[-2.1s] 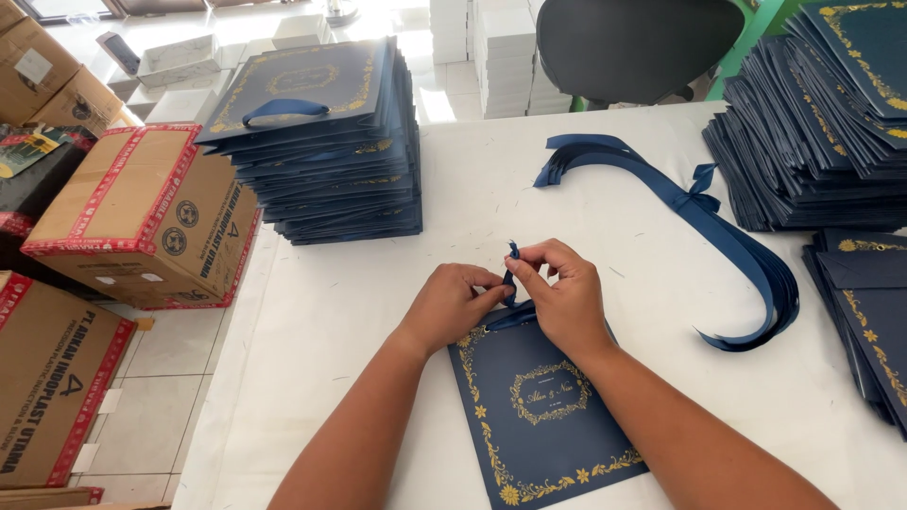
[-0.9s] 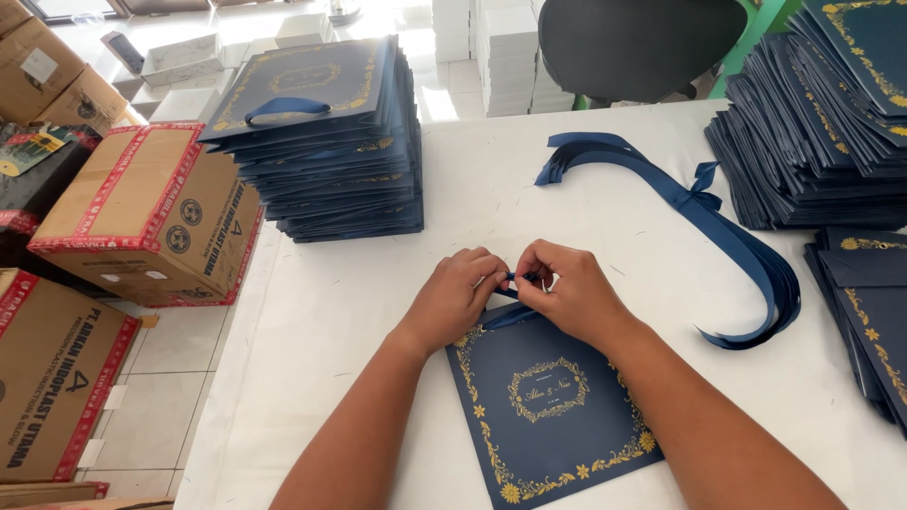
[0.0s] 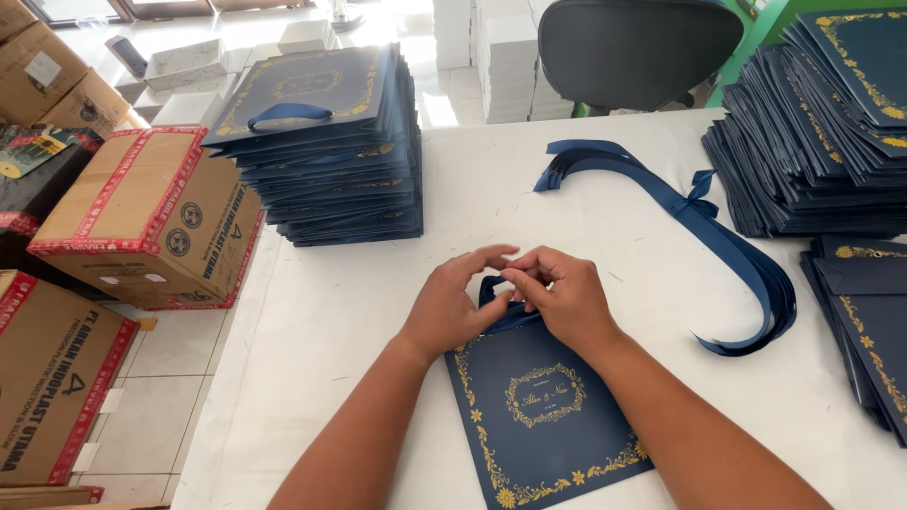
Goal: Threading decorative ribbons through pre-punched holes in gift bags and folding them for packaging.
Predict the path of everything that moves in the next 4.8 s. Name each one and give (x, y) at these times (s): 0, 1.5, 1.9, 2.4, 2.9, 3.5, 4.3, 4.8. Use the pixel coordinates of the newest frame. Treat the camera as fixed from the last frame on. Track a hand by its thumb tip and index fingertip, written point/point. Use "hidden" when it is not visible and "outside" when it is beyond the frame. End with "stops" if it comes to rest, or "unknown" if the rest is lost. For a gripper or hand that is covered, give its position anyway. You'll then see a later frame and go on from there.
navy gift bag with gold floral print: (546, 398) (548, 400) (545, 402) (559, 405) (588, 423) (606, 451) (614, 488) (601, 444)
knotted blue ribbon handle: (499, 297) (510, 301) (490, 315) (491, 316) (557, 450) outside outside outside
left hand: (513, 292)/(517, 251) (536, 311)/(502, 254) (488, 297)/(458, 268) (505, 355)/(490, 284) (533, 487)/(527, 452) outside outside (527, 499)/(580, 477)
right hand: (512, 271)/(510, 275) (531, 250)/(521, 255) (487, 333)/(491, 307) (507, 321)/(523, 315) (571, 488)/(587, 428) outside/(535, 467) outside outside/(670, 465)

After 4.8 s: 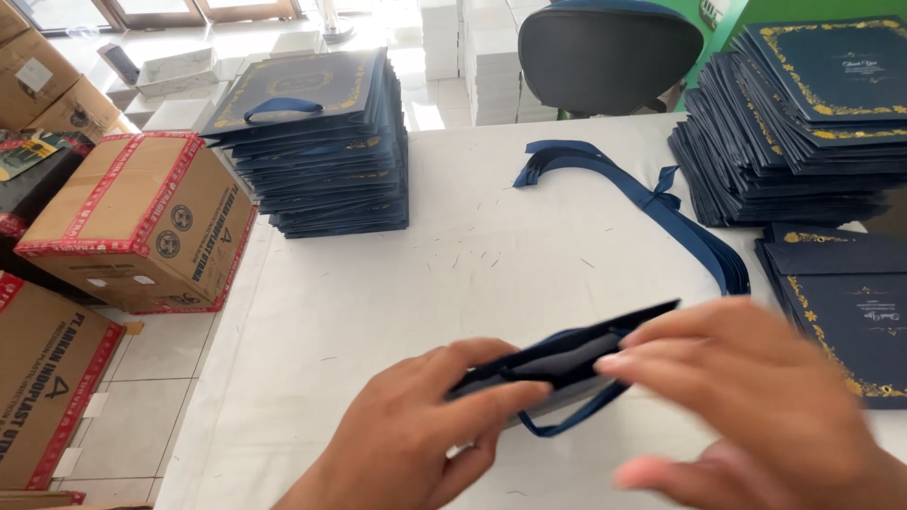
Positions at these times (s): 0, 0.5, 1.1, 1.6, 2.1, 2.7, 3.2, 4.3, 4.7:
navy gift bag with gold floral print: (560, 368) (525, 369) (533, 265) outside (264, 96) (290, 102) (299, 88) stops
navy gift bag with gold Thank You print: (853, 307) (853, 307) (853, 307) hidden hidden hidden hidden (886, 236) (553, 371)
knotted blue ribbon handle: (567, 422) (511, 290) (546, 276) (379, 186) (250, 116) (281, 132) (291, 90) stops
left hand: (496, 412)/(539, 389) (457, 308)/(419, 249) (490, 365)/(494, 353) (495, 351)/(497, 301) (490, 361)/(499, 311) (488, 366)/(498, 318) (489, 361)/(498, 323) (488, 354)/(496, 316) (500, 371)/(515, 310)
right hand: (621, 484)/(612, 370) (570, 322)/(558, 302) (525, 369)/(526, 279) (354, 35)/outside (238, 87)/(288, 112) (265, 115)/(315, 95) (260, 6)/(298, 10) outside (669, 325)/(632, 309)

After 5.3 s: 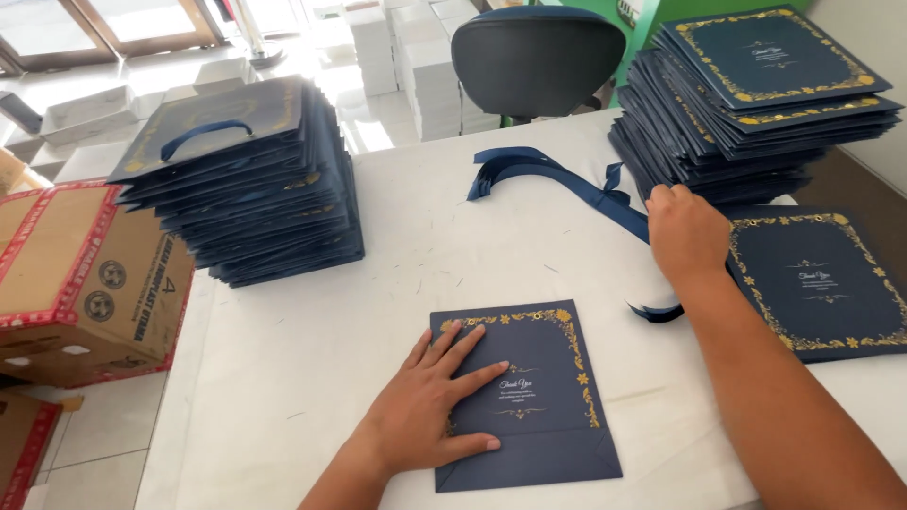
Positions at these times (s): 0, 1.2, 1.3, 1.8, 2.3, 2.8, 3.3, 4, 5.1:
navy gift bag with gold Thank You print: (520, 394) (500, 408) (500, 409) (497, 407) stops
blue satin ribbon strand: hidden hidden hidden (585, 227) (530, 302) (572, 305) (596, 324) (600, 328) (608, 330)
left hand: (501, 444)/(509, 364) (495, 447)/(503, 366) (494, 446)/(503, 367) (509, 418)/(459, 306) (440, 355)/(429, 379) (454, 361)/(455, 382) (453, 360)/(449, 325) (448, 354)/(448, 365) (448, 357)/(450, 352)
right hand: (653, 203)/(664, 220) (650, 209)/(655, 217) (647, 198)/(665, 217) (543, 273)/(532, 269) (603, 264)/(608, 274) (448, 372)/(447, 354) (458, 359)/(464, 355) (464, 367)/(461, 367) (465, 356)/(464, 360)

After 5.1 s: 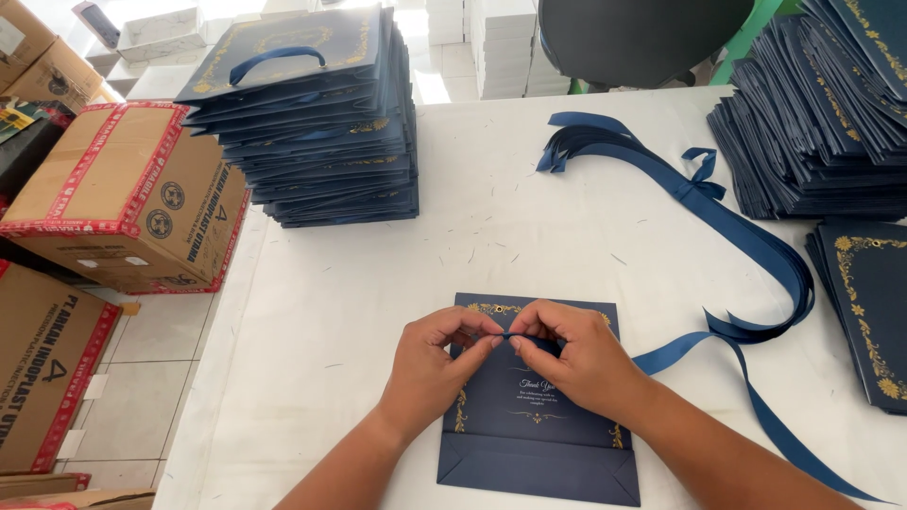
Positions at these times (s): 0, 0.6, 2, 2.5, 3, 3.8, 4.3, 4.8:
navy gift bag with gold Thank You print: (537, 395) (537, 395) (537, 395) (546, 428) (527, 418) (518, 426) stops
left hand: (497, 339)/(501, 334) (497, 344)/(501, 342) (505, 338)/(510, 331) (518, 396)/(501, 328) (491, 352)/(480, 328) (485, 347)/(502, 332) (496, 349)/(504, 338) (498, 345)/(507, 334)
right hand: (515, 341)/(513, 344) (519, 342)/(514, 352) (516, 332)/(513, 342) (548, 314)/(549, 327) (524, 335)/(525, 342) (515, 353)/(517, 354) (514, 352)/(518, 356) (510, 356)/(511, 354)

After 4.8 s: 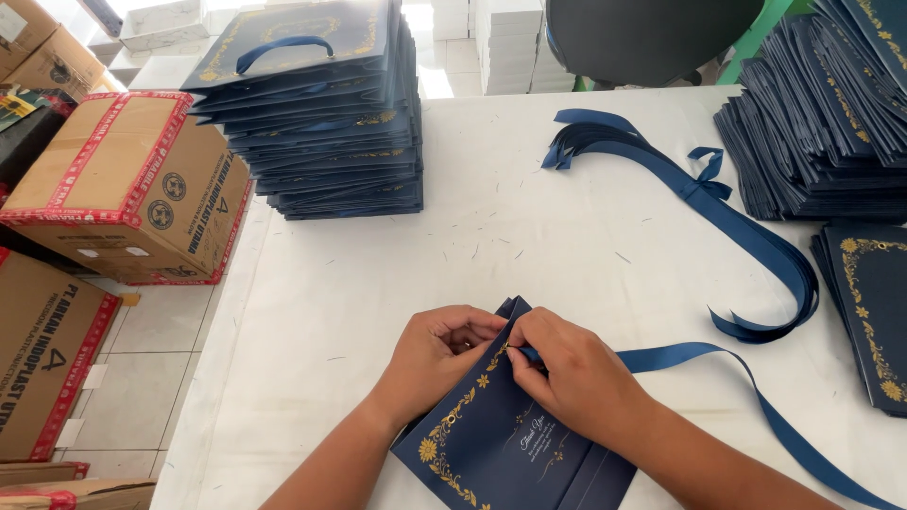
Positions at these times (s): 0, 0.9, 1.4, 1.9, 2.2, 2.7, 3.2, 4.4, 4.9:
navy gift bag with gold Thank You print: (524, 428) (539, 437) (536, 436) (536, 434) (537, 434) (594, 434) stops
blue satin ribbon strand: (687, 351) (524, 339) (478, 322) (348, 287) (386, 308) (448, 339) (478, 329) (493, 355) (518, 359)
left hand: (504, 341)/(513, 330) (517, 353)/(520, 310) (450, 318)/(476, 313) (260, 267)/(309, 232) (347, 259)/(396, 255) (431, 284)/(449, 298) (433, 287)/(471, 293) (490, 366)/(497, 370) (488, 323)/(493, 321)
right hand: (515, 352)/(516, 350) (547, 342)/(516, 317) (516, 346)/(525, 350) (510, 387)/(496, 336) (532, 289)/(495, 279) (564, 392)/(559, 295) (513, 346)/(534, 356) (487, 363)/(466, 338) (507, 346)/(505, 331)

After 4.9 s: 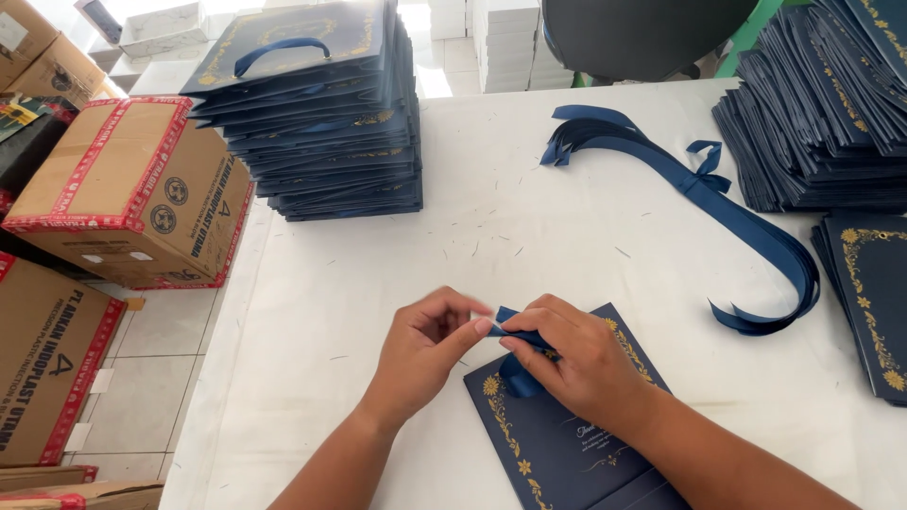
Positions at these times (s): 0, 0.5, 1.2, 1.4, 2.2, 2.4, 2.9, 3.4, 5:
blue satin ribbon strand: (519, 354) (521, 354) (520, 361) (520, 361) (515, 361) (512, 361) (511, 367) (516, 378) (643, 378)
left hand: (489, 319)/(494, 317) (498, 332)/(498, 330) (501, 335)/(501, 319) (493, 327)/(496, 319) (492, 329)/(494, 329) (493, 335)/(495, 322) (480, 336)/(495, 338) (480, 338)/(498, 336) (510, 365)/(538, 345)
right hand: (507, 341)/(505, 326) (510, 335)/(509, 326) (513, 326)/(509, 336) (513, 326)/(507, 335) (512, 335)/(506, 327) (512, 334)/(510, 334) (511, 341)/(506, 344) (506, 332)/(502, 342) (695, 451)/(695, 488)

